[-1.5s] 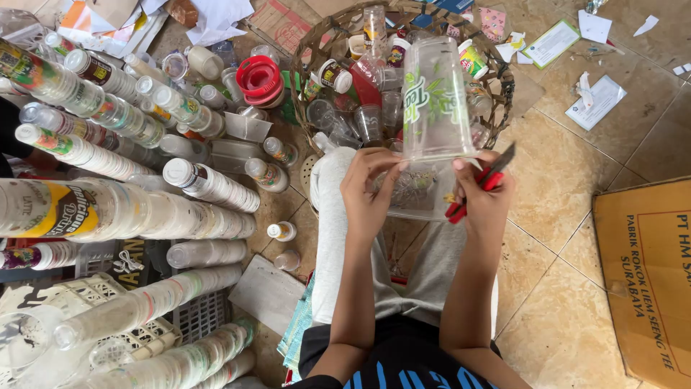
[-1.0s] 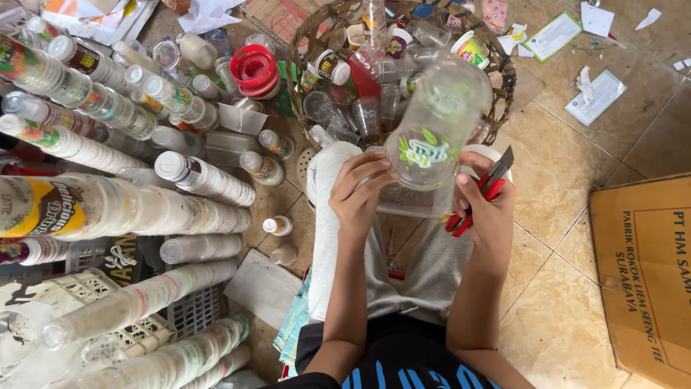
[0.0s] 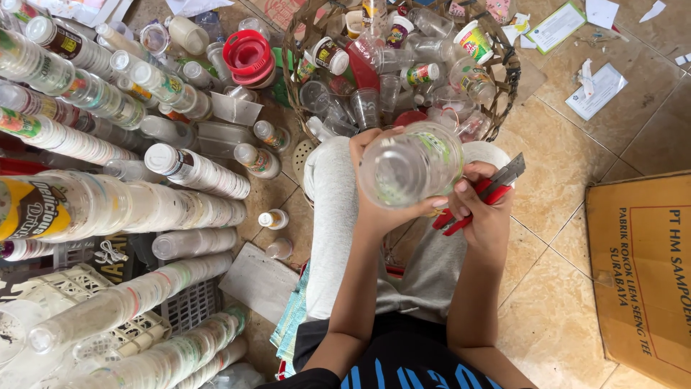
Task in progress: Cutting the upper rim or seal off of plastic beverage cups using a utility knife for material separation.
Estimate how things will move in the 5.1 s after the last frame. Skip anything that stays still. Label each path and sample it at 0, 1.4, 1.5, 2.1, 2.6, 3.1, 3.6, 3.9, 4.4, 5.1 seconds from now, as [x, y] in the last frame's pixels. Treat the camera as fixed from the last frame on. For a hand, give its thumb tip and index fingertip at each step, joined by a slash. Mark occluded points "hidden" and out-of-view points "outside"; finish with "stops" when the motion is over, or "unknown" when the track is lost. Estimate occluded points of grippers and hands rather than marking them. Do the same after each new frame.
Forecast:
clear plastic cup with green tea logo: [412, 164] [439, 153] [443, 150] [447, 149] [436, 179] [426, 165] [391, 158] [390, 169] [374, 169] [376, 170]
red utility knife: [482, 194] hidden hidden [471, 209] [473, 203] [465, 201] [459, 203] stops
left hand: [449, 199]/[384, 135] [478, 196]/[405, 115] [477, 199]/[415, 120] [476, 198]/[422, 125] [448, 174]/[409, 143] [476, 210]/[379, 129] [451, 161]/[402, 119] [446, 164]/[398, 133] [422, 168]/[378, 144] [426, 173]/[365, 150]
right hand: [460, 180]/[470, 170] [469, 204]/[454, 202] [475, 204]/[457, 205] [493, 202]/[462, 198] [487, 203]/[465, 206] [468, 206]/[451, 205] [439, 200]/[441, 192] stops

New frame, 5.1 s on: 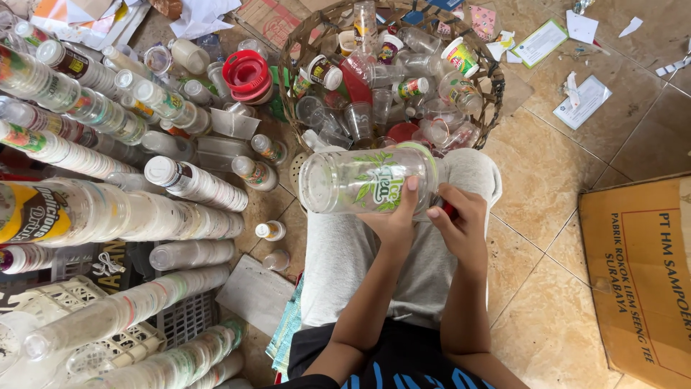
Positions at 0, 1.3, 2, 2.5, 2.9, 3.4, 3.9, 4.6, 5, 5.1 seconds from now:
clear plastic cup with green tea logo: [369, 180] [385, 191] [388, 197] [385, 198] [389, 201] [388, 201] [380, 204] [381, 169] [390, 162] [388, 168]
red utility knife: [447, 209] [458, 212] [452, 218] [448, 217] [450, 216] [449, 222] [449, 224] hidden hidden hidden
left hand: [416, 182]/[358, 161] [431, 197]/[391, 165] [441, 214]/[366, 159] [434, 223]/[382, 163] [433, 235]/[386, 164] [430, 231]/[383, 164] [416, 236]/[380, 164] [396, 208]/[344, 151] [418, 203]/[361, 144] [432, 200]/[370, 153]
right hand: [428, 205]/[431, 203] [445, 218]/[436, 204] [453, 218]/[442, 217] [447, 214]/[444, 223] [450, 212]/[449, 225] [452, 203]/[443, 218] [445, 201]/[426, 217] [440, 196]/[429, 208] stops

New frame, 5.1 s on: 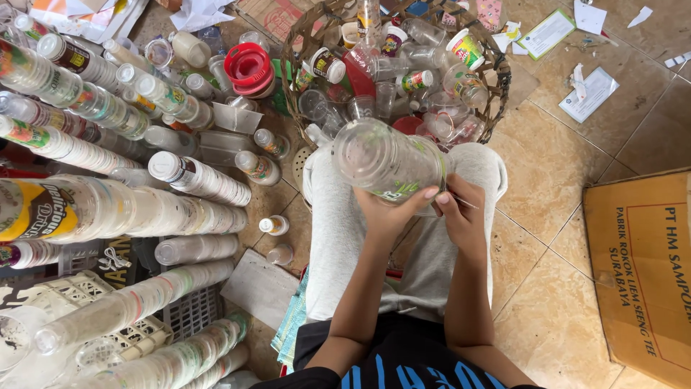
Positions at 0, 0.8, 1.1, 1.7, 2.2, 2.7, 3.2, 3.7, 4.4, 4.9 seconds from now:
clear plastic cup with green tea logo: [391, 162] [370, 194] [381, 201] [386, 194] [383, 190] [387, 185] [379, 185] [376, 189] [380, 201] [374, 187]
left hand: [435, 194]/[373, 146] [418, 194]/[364, 169] [426, 212]/[390, 190] [436, 212]/[370, 154] [425, 225]/[379, 183] [433, 219]/[398, 159] [408, 226]/[400, 183] [416, 223]/[370, 153] [407, 235]/[378, 161] [390, 230]/[381, 161]
right hand: [439, 190]/[437, 204] [424, 220]/[422, 201] [448, 218]/[435, 204] [445, 208]/[436, 210] [446, 208]/[442, 217] [454, 201]/[447, 213] [447, 203]/[448, 221] [440, 199]/[445, 221] [442, 199]/[442, 218] [441, 194]/[442, 210]

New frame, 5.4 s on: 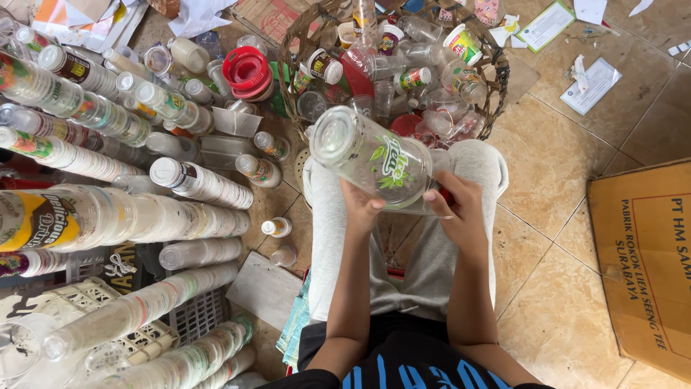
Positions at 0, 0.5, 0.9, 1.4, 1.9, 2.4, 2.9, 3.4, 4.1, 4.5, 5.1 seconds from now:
clear plastic cup with green tea logo: [373, 159] [358, 165] [351, 179] [355, 173] [361, 168] [365, 168] [360, 171] [367, 175] [369, 179] [366, 186] [369, 190]
red utility knife: [443, 194] [430, 198] [427, 204] [429, 207] [432, 203] [433, 198] [435, 198] [441, 199] stops
left hand: [384, 202]/[347, 148] [394, 182]/[347, 164] [384, 183]/[332, 178] [376, 179]/[350, 171] [377, 178]/[360, 162] [390, 181]/[361, 167] [388, 181]/[347, 171] [394, 187]/[347, 175] [398, 186]/[347, 179] [401, 190]/[340, 181] [398, 213]/[363, 185]
right hand: [426, 188]/[430, 192] [406, 191]/[417, 193] [407, 200]/[411, 196] [409, 206]/[410, 201] [413, 202]/[414, 197] [419, 196]/[421, 195] [416, 196]/[422, 198] [426, 196]/[430, 202] [429, 195]/[432, 207] [428, 201]/[433, 214] [433, 200]/[430, 214]

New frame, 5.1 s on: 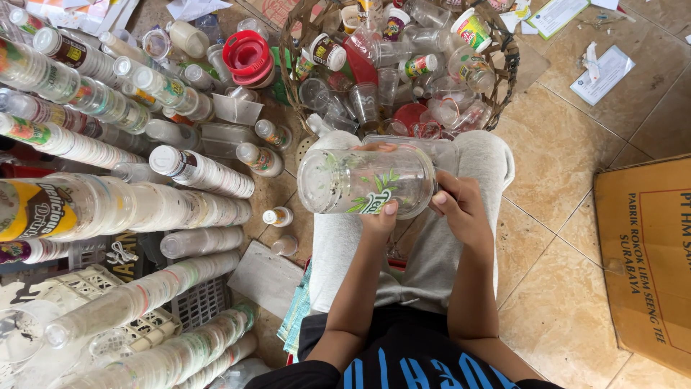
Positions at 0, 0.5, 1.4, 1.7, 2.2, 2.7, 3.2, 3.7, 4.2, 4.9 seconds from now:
clear plastic cup with green tea logo: [367, 182] [368, 188] [371, 197] [373, 197] [353, 171] [365, 166] [322, 160] [326, 152] [298, 152] [355, 156]
red utility knife: [438, 194] [440, 200] [444, 210] [449, 213] [444, 206] [454, 185] [462, 188] [430, 179] [442, 180] [449, 174]
left hand: [397, 206]/[361, 176] [403, 212]/[356, 151] [400, 235]/[373, 162] [402, 238]/[384, 162] [379, 195]/[351, 163] [403, 188]/[360, 154] [348, 165]/[311, 154] [357, 162]/[312, 150] [324, 154]/[287, 151] [384, 166]/[341, 158]
right hand: [433, 193]/[430, 207] [437, 188]/[437, 210] [441, 195]/[448, 217] [444, 193]/[448, 218] [438, 183]/[420, 196] [431, 178]/[426, 178] [434, 175]/[433, 180] [394, 216]/[427, 155] [440, 169]/[442, 159] [414, 180]/[422, 151]

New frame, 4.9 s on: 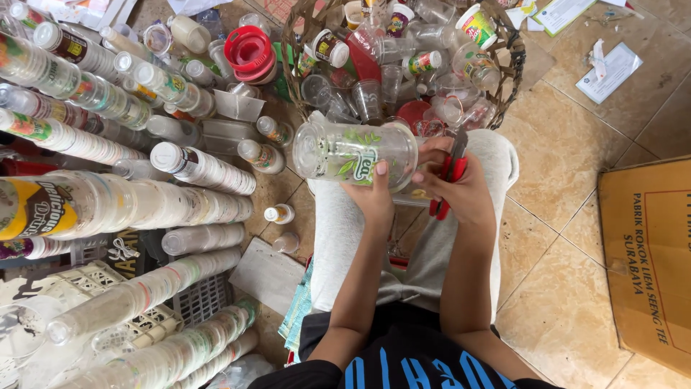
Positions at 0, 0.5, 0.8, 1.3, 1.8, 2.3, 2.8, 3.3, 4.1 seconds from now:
clear plastic cup with green tea logo: [356, 153] [334, 153] [354, 153] [363, 152] [367, 155] [364, 157] [368, 157] [361, 163] [359, 156]
red utility knife: [451, 173] [459, 172] [458, 169] [453, 187] [446, 186] [446, 190] [445, 194] [447, 196] [439, 196]
left hand: [385, 163]/[342, 155] [365, 156]/[321, 145] [385, 175]/[339, 152] [390, 177]/[335, 147] [373, 189]/[319, 149] [374, 189]/[321, 146] [371, 193]/[330, 147] [378, 194]/[329, 149] [376, 194]/[315, 149]
right hand: [416, 179]/[424, 149] [415, 169]/[432, 154] [421, 161]/[430, 152] [452, 196]/[443, 195] [437, 190]/[434, 183] [435, 190]/[433, 188] [434, 196]/[430, 192] [415, 207]/[421, 177] [415, 179]/[417, 183]

